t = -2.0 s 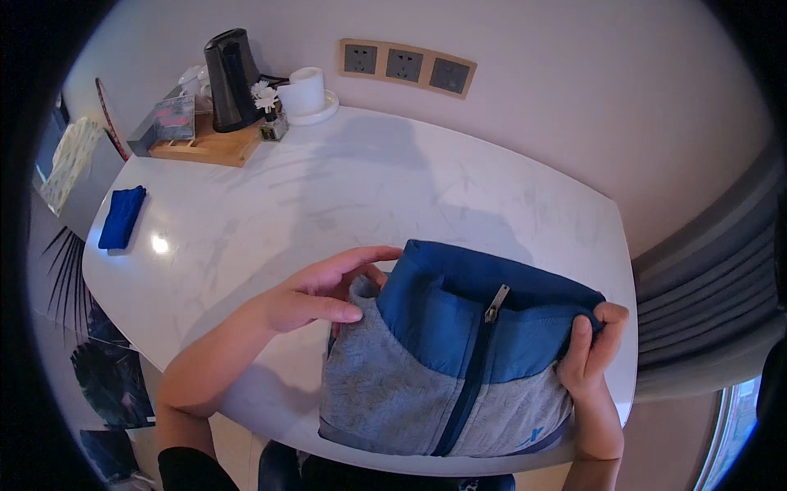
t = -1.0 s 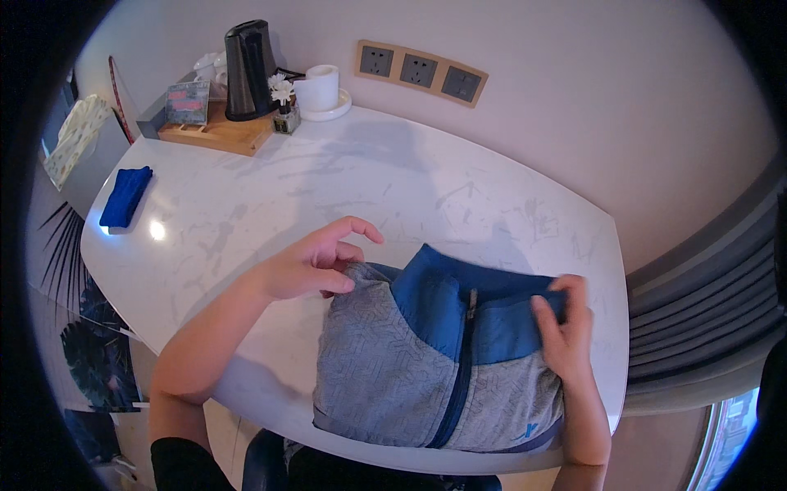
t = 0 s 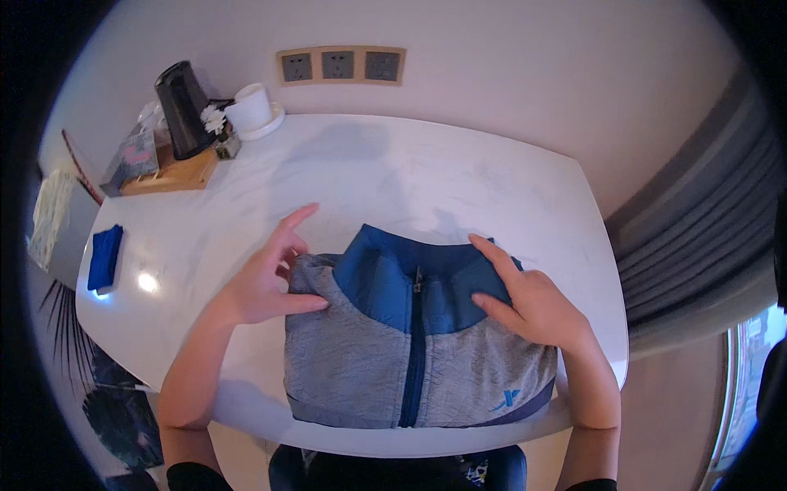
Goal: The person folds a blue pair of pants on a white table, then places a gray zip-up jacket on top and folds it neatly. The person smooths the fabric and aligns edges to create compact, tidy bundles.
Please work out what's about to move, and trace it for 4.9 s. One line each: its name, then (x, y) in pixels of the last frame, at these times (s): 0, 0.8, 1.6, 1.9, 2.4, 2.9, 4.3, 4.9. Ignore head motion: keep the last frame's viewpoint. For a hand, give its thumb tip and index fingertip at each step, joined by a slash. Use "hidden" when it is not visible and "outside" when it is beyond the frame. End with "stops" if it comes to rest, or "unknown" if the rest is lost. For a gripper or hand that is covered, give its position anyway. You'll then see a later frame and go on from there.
gray and blue zip-up jacket: (416, 338) (442, 336) (465, 336) (472, 331) (444, 327) (449, 323) (427, 335) (422, 332)
left hand: (316, 301)/(319, 227) (437, 384)/(462, 334) (519, 328)/(520, 304) (532, 317)/(535, 296) (552, 318)/(554, 296) (548, 314)/(548, 293) (452, 234)/(427, 211) (387, 261)/(394, 227)
right hand: (481, 297)/(477, 238) (556, 286)/(549, 281) (557, 302)/(544, 288) (572, 291)/(548, 310) (539, 343)/(521, 324) (552, 343)/(524, 322) (525, 298)/(531, 283) (519, 291)/(529, 274)

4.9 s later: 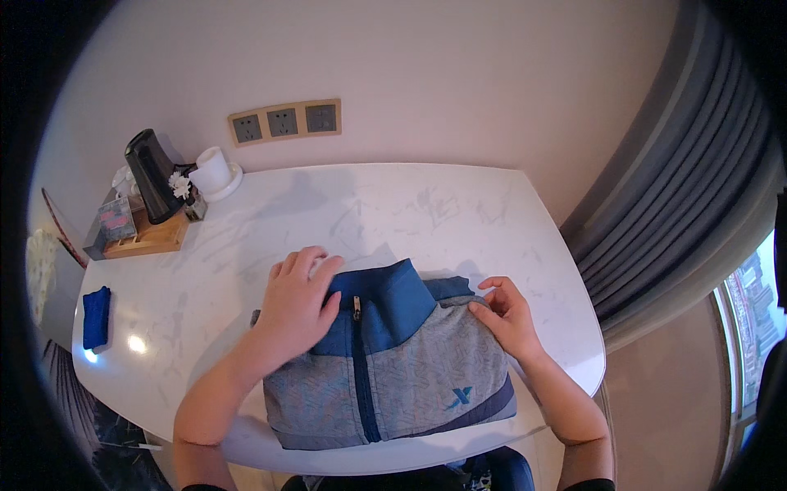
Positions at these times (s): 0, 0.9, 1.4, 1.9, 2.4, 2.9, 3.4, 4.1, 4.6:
left hand: (340, 299)/(340, 268) (398, 409)/(408, 359) (397, 412)/(413, 363) (388, 401)/(405, 346) (403, 452)/(438, 406) (404, 453)/(433, 401) (372, 363)/(367, 300) (348, 329)/(339, 286) unknown
right hand: (472, 307)/(480, 289) (411, 320)/(416, 275) (418, 313)/(413, 292) (415, 320)/(400, 288) (407, 329)/(393, 294) (405, 325)/(414, 279) (405, 315)/(423, 271) (404, 316)/(421, 274) (405, 318)/(421, 277)

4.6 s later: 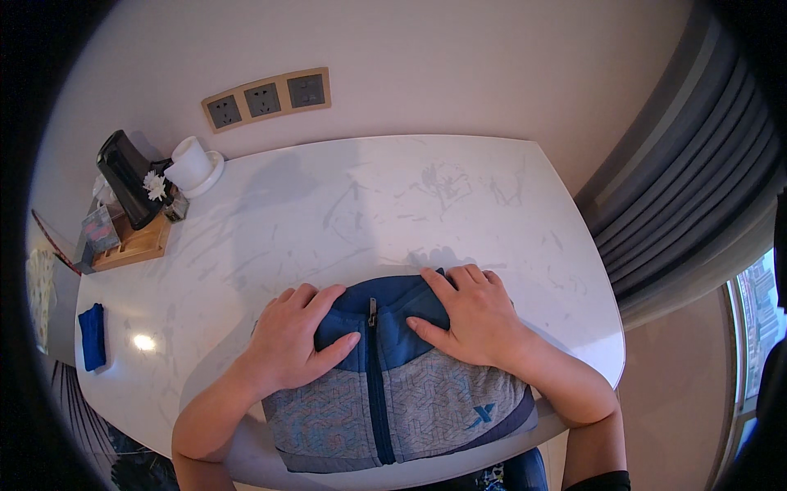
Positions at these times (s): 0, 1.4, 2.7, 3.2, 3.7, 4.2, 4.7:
gray and blue zip-up jacket: (391, 373) (389, 371) (438, 367) (435, 364) stops
right hand: (415, 321)/(432, 271) (483, 285)/(490, 269) (522, 332)/(531, 330) (496, 368)/(465, 362) (516, 399)/(445, 374) (504, 419)/(487, 396) (497, 400)/(475, 390)

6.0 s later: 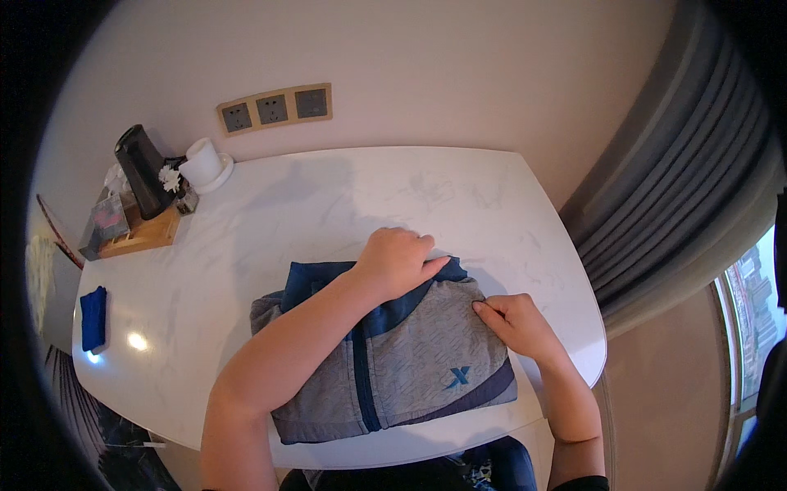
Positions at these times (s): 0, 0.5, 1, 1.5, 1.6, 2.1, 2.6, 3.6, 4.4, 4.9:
gray and blue zip-up jacket: (381, 351) (375, 347) (369, 350) (369, 349) (368, 349) (370, 349) (373, 368) (367, 374) (366, 368) (364, 368)
left hand: (436, 260)/(415, 258) (397, 419)/(405, 353) (405, 414)/(414, 351) (332, 313)/(312, 259) (326, 308)/(303, 258) (322, 302)/(325, 270) (311, 327)/(317, 305) (409, 450)/(444, 401) (405, 457)/(435, 403) (406, 459)/(437, 406)
right hand: (476, 307)/(493, 318) (399, 347)/(389, 290) (401, 300)/(411, 255) (404, 296)/(413, 255) (404, 296)/(413, 256) (403, 298)/(415, 256) (397, 318)/(402, 273) (393, 323)/(395, 278) (411, 285)/(425, 280) (390, 345)/(369, 319)

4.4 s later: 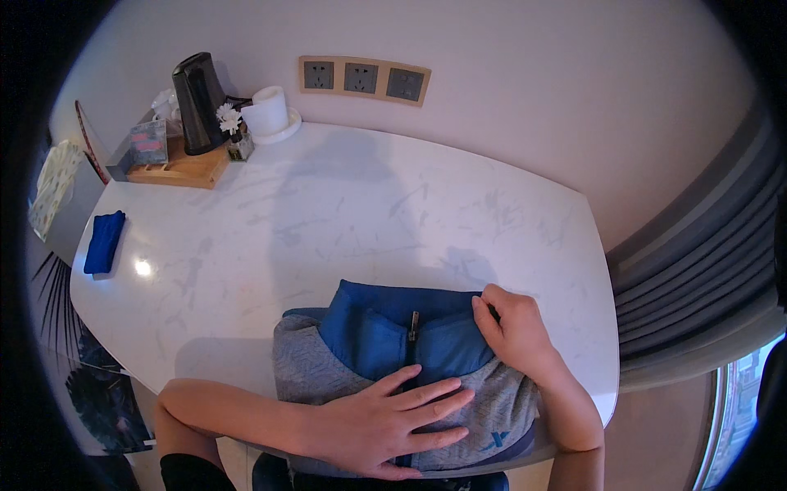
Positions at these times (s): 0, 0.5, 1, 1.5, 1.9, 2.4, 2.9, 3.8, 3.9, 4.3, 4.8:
left hand: (422, 476)/(469, 431) (422, 478)/(468, 433) (423, 474)/(468, 429) (425, 471)/(468, 426) (423, 469)/(468, 424) (407, 356)/(414, 309) (402, 360)/(394, 326) (411, 479)/(468, 440) stops
right hand: (471, 306)/(486, 304) (438, 363)/(424, 332) (435, 352)/(444, 301) (439, 352)/(443, 301) (440, 351)/(444, 301) (440, 348)/(448, 301) (461, 329)/(476, 325) (479, 306)/(483, 298) (508, 296)/(510, 291) (461, 346)/(474, 348) (454, 338)/(468, 343)

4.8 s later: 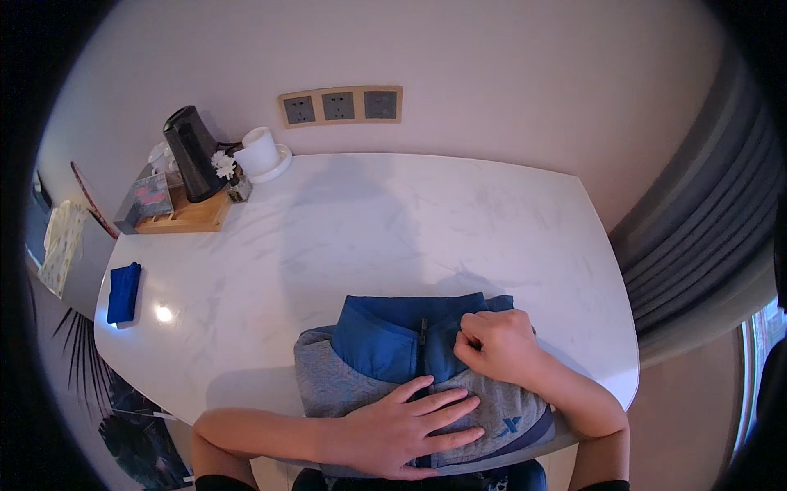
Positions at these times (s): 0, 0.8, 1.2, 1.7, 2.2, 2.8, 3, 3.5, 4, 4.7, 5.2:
left hand: (440, 474)/(483, 430) (450, 420)/(461, 356) (443, 386)/(444, 331) (423, 356)/(441, 299) (417, 360)/(436, 325) (412, 380)/(439, 323) (415, 372)/(449, 310) (412, 362)/(437, 340) (419, 381)/(430, 356) (407, 367)/(451, 331) (430, 331)/(447, 331)
right hand: (460, 337)/(475, 340) (465, 336)/(478, 339) (466, 337)/(480, 341) (462, 336)/(474, 338) (462, 339)/(475, 339) (459, 341)/(473, 340) (460, 340)/(475, 339) (459, 340)/(476, 339) (459, 340)/(474, 340) (449, 388)/(444, 359) (442, 363)/(440, 343)

